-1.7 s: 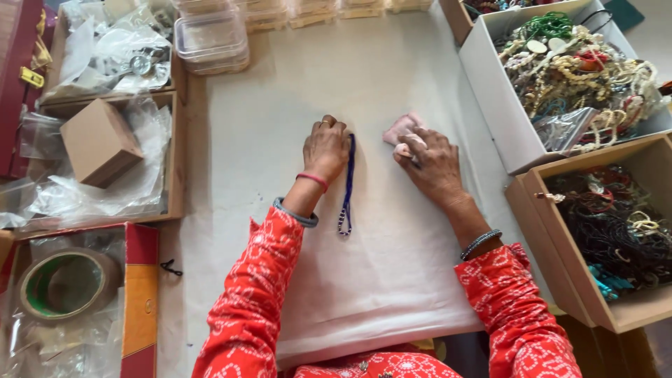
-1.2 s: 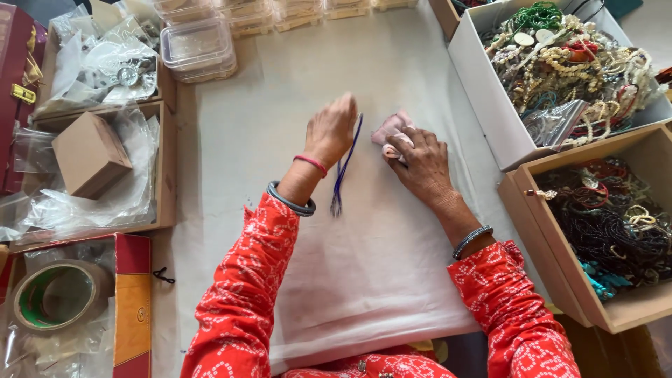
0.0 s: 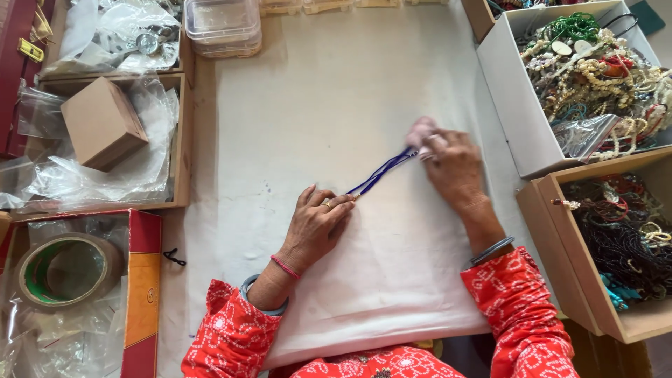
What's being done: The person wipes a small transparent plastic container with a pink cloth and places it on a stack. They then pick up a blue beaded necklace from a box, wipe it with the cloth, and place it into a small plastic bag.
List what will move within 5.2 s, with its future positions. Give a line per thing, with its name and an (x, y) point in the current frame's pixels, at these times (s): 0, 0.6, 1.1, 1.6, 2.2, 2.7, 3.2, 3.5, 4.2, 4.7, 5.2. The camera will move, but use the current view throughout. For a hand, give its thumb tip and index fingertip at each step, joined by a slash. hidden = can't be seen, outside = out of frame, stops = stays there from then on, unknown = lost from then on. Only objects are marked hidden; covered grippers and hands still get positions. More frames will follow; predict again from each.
blue beaded necklace: (380, 173) (382, 174) (408, 155) (378, 177) (389, 171) (390, 172) (398, 168) (402, 176) (371, 152) (374, 171) (369, 185)
pink cloth: (422, 135) (411, 140) (357, 174) (405, 143) (438, 129) (434, 130) (456, 120) (455, 120) (445, 118) (399, 141) (366, 146)
left hand: (347, 216)/(351, 205) (346, 213)/(351, 204) (346, 213)/(353, 203) (346, 212)/(352, 203) (345, 212)/(352, 202) (347, 212)/(353, 204) (355, 193)/(356, 189) (380, 167)/(386, 162) (367, 217)/(366, 187) (357, 222)/(360, 210) (356, 220)/(360, 212)
right hand: (420, 157)/(423, 144) (410, 165)/(409, 148) (367, 204)/(359, 185) (405, 166)/(402, 154) (436, 149)/(437, 135) (433, 153)/(434, 140) (457, 134)/(457, 121) (455, 135)/(456, 122) (448, 133)/(447, 120) (398, 166)/(393, 149) (373, 167)/(364, 150)

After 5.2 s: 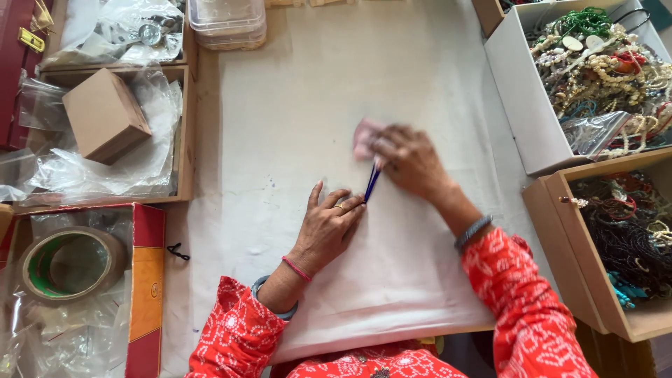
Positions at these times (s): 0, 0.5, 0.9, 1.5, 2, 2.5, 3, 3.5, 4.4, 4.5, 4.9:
blue beaded necklace: (372, 181) (383, 138) (377, 163) (373, 172) (368, 180) (377, 166) (377, 168) (373, 181) (395, 168) (396, 160) (403, 151)
pink cloth: (369, 141) (357, 168) (403, 114) (389, 129) (371, 150) (468, 137) (504, 133) stops
left hand: (358, 216)/(363, 208) (356, 216)/(361, 202) (356, 215)/(359, 205) (354, 214)/(353, 210) (353, 213)/(351, 209) (350, 210)/(345, 208) (348, 206)/(343, 197) (380, 163)/(379, 122) (363, 136)/(369, 147) (359, 133)/(365, 145) (361, 133)/(363, 131)
right hand: (376, 162)/(367, 145) (369, 194)/(357, 176) (408, 127)/(405, 114) (393, 154)/(388, 139) (377, 175)/(371, 157) (451, 149)/(457, 123) (400, 132)/(401, 127) (393, 149)/(395, 141) (434, 148)/(423, 138) (442, 146)/(430, 137) (458, 135)/(457, 126)

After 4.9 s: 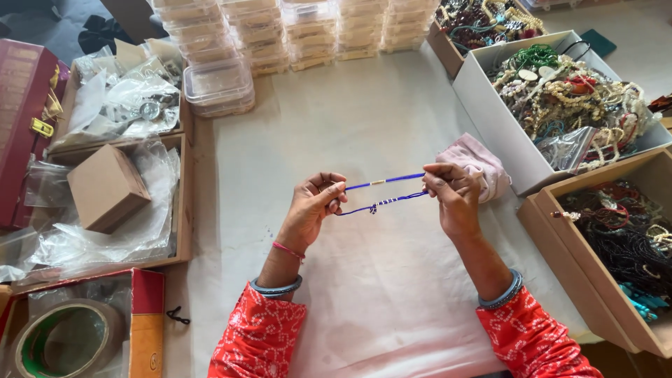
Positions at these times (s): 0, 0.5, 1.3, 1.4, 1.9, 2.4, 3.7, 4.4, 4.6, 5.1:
blue beaded necklace: (382, 195) (389, 203) (371, 203) (372, 208) (384, 210) (362, 200) (366, 200) (372, 190) (366, 201) (379, 217)
left hand: (341, 183)/(343, 181) (357, 211)/(359, 200) (337, 176)/(350, 169) (341, 177)/(357, 171) (380, 210)/(386, 196) (337, 179)/(344, 167) (333, 176)/(346, 166) (327, 176)/(339, 173) (334, 176)/(346, 168) (372, 195)/(381, 190)
right hand: (430, 176)/(427, 168) (437, 170)/(438, 166) (400, 199)/(398, 190) (392, 206)/(389, 198) (386, 205)/(383, 196) (381, 206)/(379, 197) (387, 204)/(381, 195) (415, 182)/(408, 177) (397, 202)/(386, 198) (387, 205)/(383, 197)

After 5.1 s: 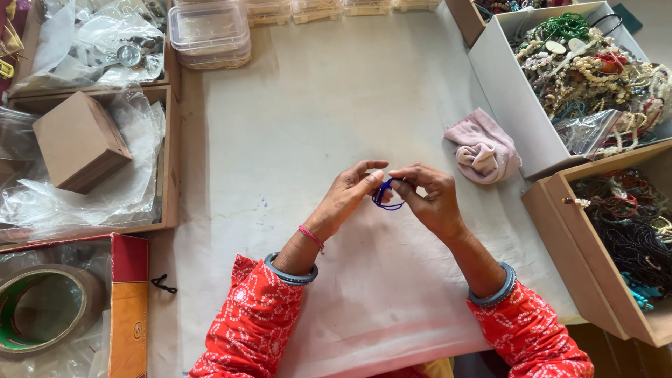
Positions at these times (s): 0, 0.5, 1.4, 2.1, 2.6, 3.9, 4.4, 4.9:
blue beaded necklace: (385, 195) (369, 176) (378, 184) (380, 186) (379, 184) (374, 188) (375, 187) (371, 184)
left hand: (380, 171)/(388, 166) (356, 160)/(361, 142) (377, 192)/(387, 168) (377, 186)/(382, 159) (371, 181)/(370, 166) (369, 184)/(366, 151) (370, 184)/(373, 148) (356, 176)/(363, 163)
right hand: (395, 183)/(391, 174) (384, 191)/(382, 182) (384, 189)/(386, 163) (387, 189)/(384, 165) (387, 183)/(388, 173) (380, 187)/(378, 166) (380, 188)/(378, 165) (387, 177)/(388, 167)

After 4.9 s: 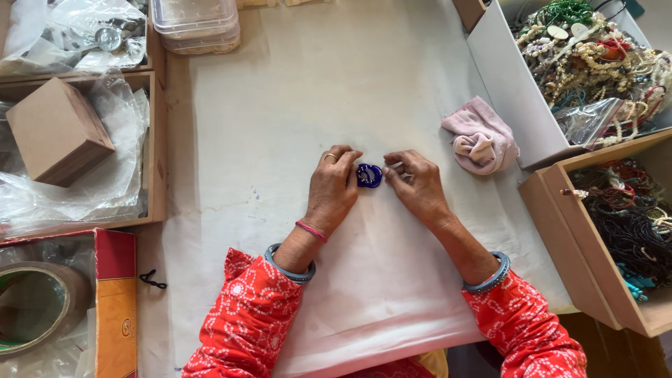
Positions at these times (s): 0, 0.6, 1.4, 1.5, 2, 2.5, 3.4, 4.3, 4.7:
left hand: (352, 168)/(359, 154) (354, 183)/(356, 161) (336, 164)/(345, 153) (338, 166)/(344, 158) (339, 179)/(337, 178) (351, 162)/(347, 164) (322, 194)/(327, 184) outside outside
right hand: (384, 169)/(385, 158) (379, 183)/(379, 173) (383, 178)/(381, 166) (383, 178)/(381, 166) (384, 178)/(382, 167) (383, 179)/(383, 169) (380, 183)/(380, 164) (385, 169)/(385, 158) (386, 164)/(386, 154)

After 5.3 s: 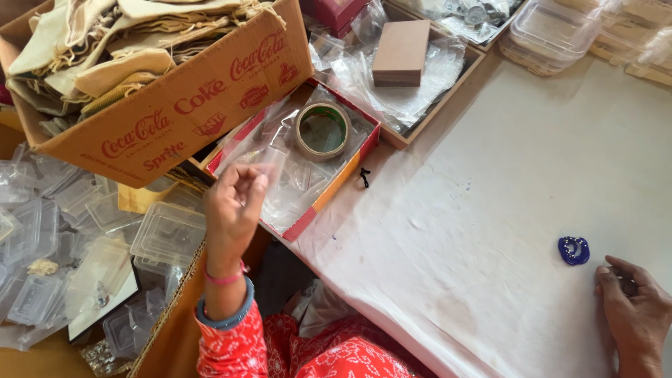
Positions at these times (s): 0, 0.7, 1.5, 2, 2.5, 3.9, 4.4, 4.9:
small clear plastic bag: (260, 173) (583, 255) (587, 256) (591, 263) (593, 266) (577, 220) stops
left hand: (262, 177)/(261, 178) (583, 252)/(588, 248) (603, 281)/(616, 226) (600, 286)/(622, 235) (595, 286)/(623, 243) (588, 237)/(592, 195) (585, 237)/(589, 197) (583, 232)/(587, 192)
right hand: (604, 272)/(613, 266) (595, 266)/(601, 254) (591, 273)/(587, 268) (608, 273)/(594, 266) (597, 275)/(606, 267) (619, 257)/(623, 249) (591, 246)/(600, 244) (592, 247)/(598, 246)

